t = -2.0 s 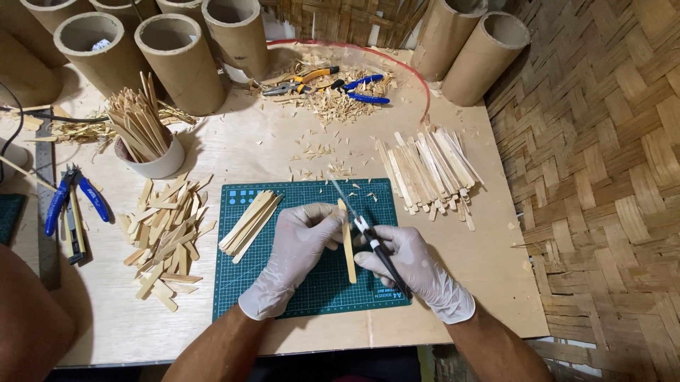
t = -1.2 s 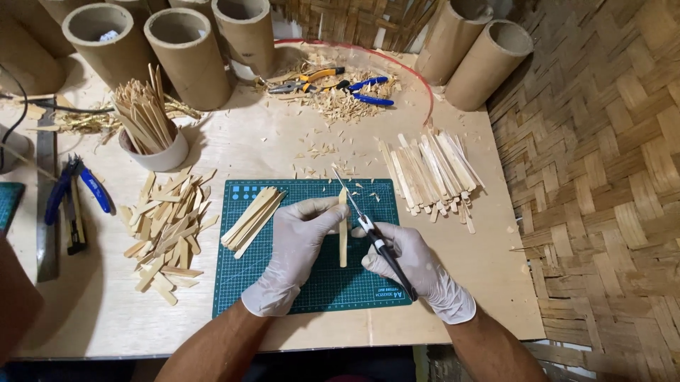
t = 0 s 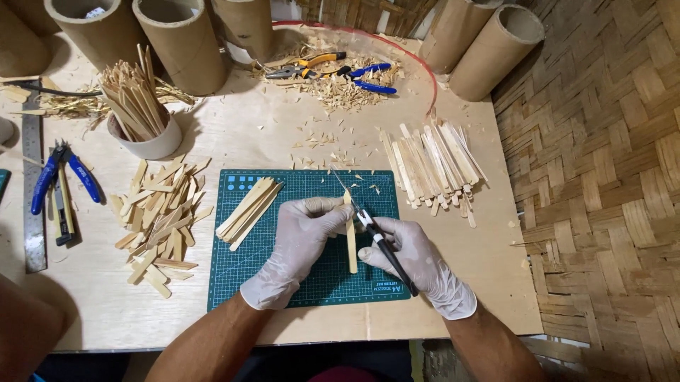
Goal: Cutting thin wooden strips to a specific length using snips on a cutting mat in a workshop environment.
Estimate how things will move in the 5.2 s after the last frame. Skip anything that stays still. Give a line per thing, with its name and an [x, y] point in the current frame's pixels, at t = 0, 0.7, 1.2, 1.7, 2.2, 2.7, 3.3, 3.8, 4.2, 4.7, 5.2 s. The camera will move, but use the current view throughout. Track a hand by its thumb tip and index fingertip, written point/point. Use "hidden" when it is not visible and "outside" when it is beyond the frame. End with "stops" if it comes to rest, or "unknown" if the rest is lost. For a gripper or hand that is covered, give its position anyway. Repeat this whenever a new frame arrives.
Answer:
black and white scissors: [368, 222] [367, 223] [383, 201] [446, 168] [415, 179] [423, 171] [433, 168] [435, 171] [463, 168] [393, 192] [406, 185]
pale wooden craft stick: [351, 231] [351, 236] [340, 219] [302, 207] [275, 201] stops
tan wooden craft stick: hidden hidden hidden hidden hidden hidden hidden hidden hidden [356, 196] [368, 223]
yellowish wooden craft stick: hidden hidden hidden hidden hidden hidden hidden hidden hidden [353, 191] [362, 213]
golden-brown wooden craft stick: hidden hidden hidden hidden hidden hidden hidden hidden hidden [354, 194] [364, 215]
left hand: [361, 210]/[352, 204] [356, 212]/[350, 206] [349, 201]/[341, 194] [314, 191]/[311, 166] [249, 155]/[237, 138] [393, 257]/[395, 251] [381, 253]/[382, 247] [377, 243]/[377, 235] [377, 229]/[381, 213] [360, 202]/[363, 183] [382, 226]/[378, 226]
right hand: [359, 254]/[357, 229] [359, 254]/[357, 238] [368, 227]/[371, 212] [430, 191]/[451, 166] [419, 196]/[429, 177] [423, 190]/[435, 169] [434, 186]/[445, 167] [436, 190]/[447, 171] [434, 191]/[457, 167] [364, 225]/[376, 204] [372, 211]/[387, 179]

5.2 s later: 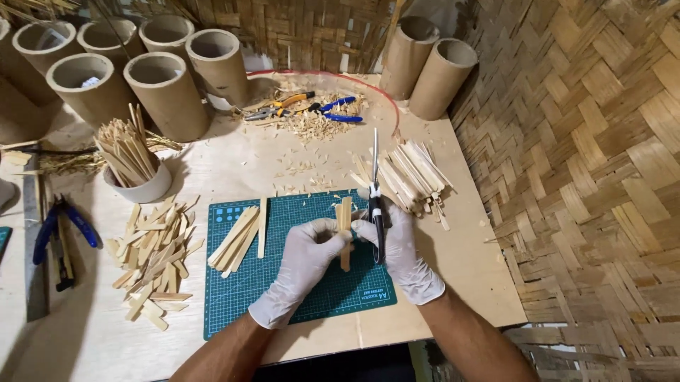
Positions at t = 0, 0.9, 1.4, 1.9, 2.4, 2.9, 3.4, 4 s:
black and white scissors: [375, 195] [370, 202] [342, 232] [342, 232] [343, 230] [351, 221] [339, 231] [337, 231]
tan wooden craft stick: [346, 233] [349, 239] [313, 229] [319, 231] [322, 233] [318, 225] stops
yellowish wooden craft stick: [340, 225] [331, 229] [292, 221] [299, 222] [300, 222] [292, 220] [286, 222] [286, 219]
golden-brown wooden craft stick: [342, 227] [332, 230] [293, 223] [300, 224] [301, 224] [290, 221] stops
left hand: [359, 235]/[355, 235] [349, 226]/[350, 226] [316, 208]/[318, 206] [322, 213]/[323, 209] [324, 213]/[326, 214] [323, 211]/[317, 204] stops
right hand: [348, 222]/[359, 193] [350, 227]/[357, 200] [331, 263]/[329, 240] [334, 260]/[334, 241] [333, 258]/[336, 249] [339, 249]/[340, 230] [331, 260]/[332, 238] [332, 262]/[329, 242]

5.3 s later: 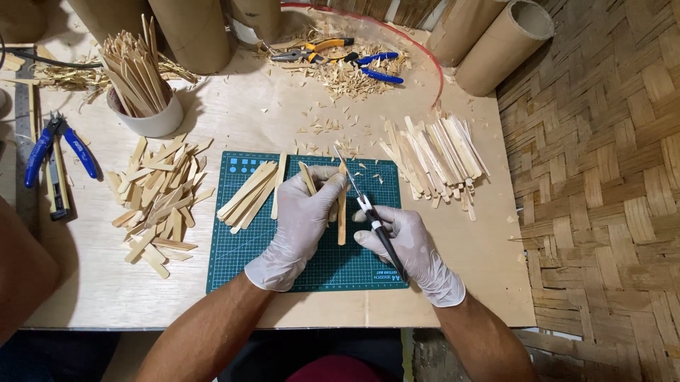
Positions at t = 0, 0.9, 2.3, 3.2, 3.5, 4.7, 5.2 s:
black and white scissors: [367, 207] [390, 190] [396, 184] [402, 187] [377, 202] [369, 208] [370, 210]
tan wooden craft stick: [342, 204] [360, 188] [273, 204] stops
yellowish wooden craft stick: [311, 186] [325, 190] [352, 206] [358, 210] [344, 203] [347, 205] [349, 208]
golden-brown wooden craft stick: [310, 188] [325, 192] [350, 207] [339, 202] [318, 199] [319, 201] [321, 204]
left hand: [345, 176]/[345, 177] [357, 185]/[355, 179] [361, 195]/[361, 195] [367, 195]/[368, 183] [350, 183]/[348, 175] [352, 182]/[349, 172] [352, 186]/[350, 178]
right hand: [355, 239]/[356, 220] [363, 218]/[374, 188] [370, 213]/[382, 183] [377, 213]/[384, 187] [366, 231]/[364, 207] [359, 239]/[359, 217] [357, 238]/[357, 219]

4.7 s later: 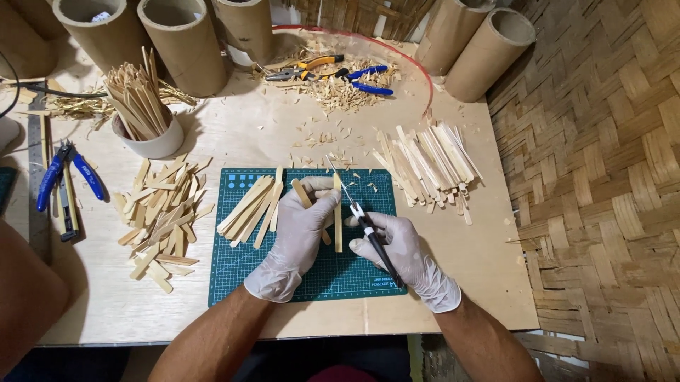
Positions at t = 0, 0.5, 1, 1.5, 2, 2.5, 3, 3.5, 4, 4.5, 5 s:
black and white scissors: [360, 215] [361, 217] [364, 214] [364, 216] [370, 201] [375, 200] [366, 216] stops
yellowish wooden craft stick: [338, 213] [341, 216] [349, 224] [349, 226] [339, 216] [351, 216] [340, 215] [342, 218] [345, 219] [349, 223] [349, 225]
left hand: [342, 191]/[340, 181] [343, 195]/[341, 187] [350, 202]/[350, 196] [355, 202]/[353, 196] [338, 194]/[338, 188] [351, 192]/[346, 180] [343, 192]/[336, 186] [348, 193]/[340, 186] [352, 195]/[343, 191] [357, 199]/[347, 196] [357, 201]/[346, 198]
right hand: [352, 246]/[352, 224] [350, 245]/[350, 226] [354, 242]/[355, 227] [354, 247]/[354, 236] [351, 237]/[359, 206] [354, 234]/[354, 220] [359, 248]/[356, 227] [356, 248]/[355, 223] [357, 250]/[357, 228] [357, 248]/[357, 230] [358, 250]/[357, 234]

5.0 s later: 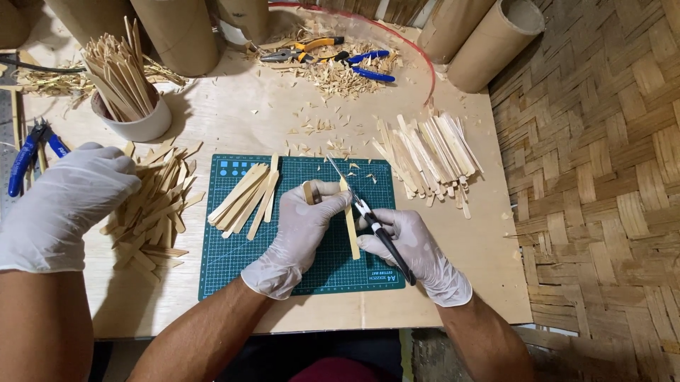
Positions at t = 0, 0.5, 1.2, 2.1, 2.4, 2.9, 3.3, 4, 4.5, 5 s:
black and white scissors: [365, 211] [365, 214] [365, 211] [365, 203] [373, 192] [375, 191] [380, 190] [379, 193] [369, 207] [366, 208]
yellowish wooden craft stick: [350, 219] [350, 221] [353, 223] [347, 216] [330, 209] [260, 218] [259, 213] [256, 206] stops
golden-brown wooden craft stick: [309, 196] [311, 197] [313, 198] [309, 194] [298, 188] [256, 171] [286, 183] [339, 205] stops
left hand: [358, 194]/[347, 189] [356, 195]/[347, 191] [356, 199]/[347, 195] [351, 192]/[343, 185] [337, 188]/[330, 160] [270, 187]/[264, 168] [312, 182]/[334, 165] [354, 194]/[346, 177] [352, 188]/[344, 179] [351, 188]/[345, 182]
right hand: [358, 244]/[356, 228] [360, 245]/[357, 231] [356, 242]/[355, 232] [354, 231]/[354, 223] [360, 219]/[359, 210] [364, 220]/[364, 206] [365, 217]/[366, 197] [364, 222]/[364, 203] [362, 237]/[355, 216] [357, 242]/[351, 219]

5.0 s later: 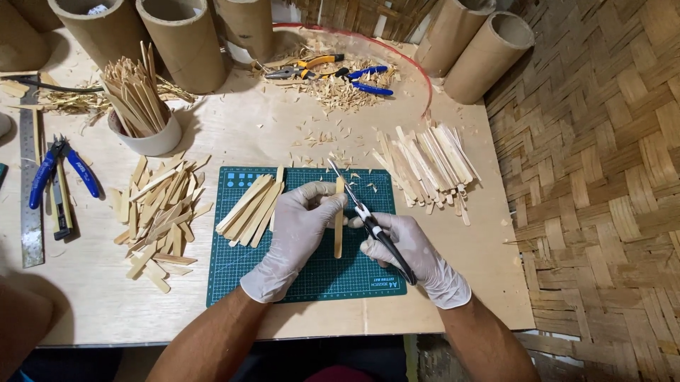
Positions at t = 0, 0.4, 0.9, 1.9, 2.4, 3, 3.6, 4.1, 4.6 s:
golden-brown wooden craft stick: [339, 218] [341, 218] [344, 220] [350, 231] [349, 233] [333, 213] [346, 217] stops
left hand: [351, 196]/[345, 190] [352, 197]/[346, 194] [351, 198]/[348, 194] [358, 206]/[353, 211] [355, 207]/[351, 212] [330, 185]/[345, 188] [350, 197]/[346, 196] stops
right hand: [358, 248]/[352, 226] [356, 250]/[354, 227] [358, 250]/[357, 231] [359, 247]/[358, 235] [361, 251]/[360, 242] [366, 232]/[365, 222] [361, 249]/[359, 228] stops

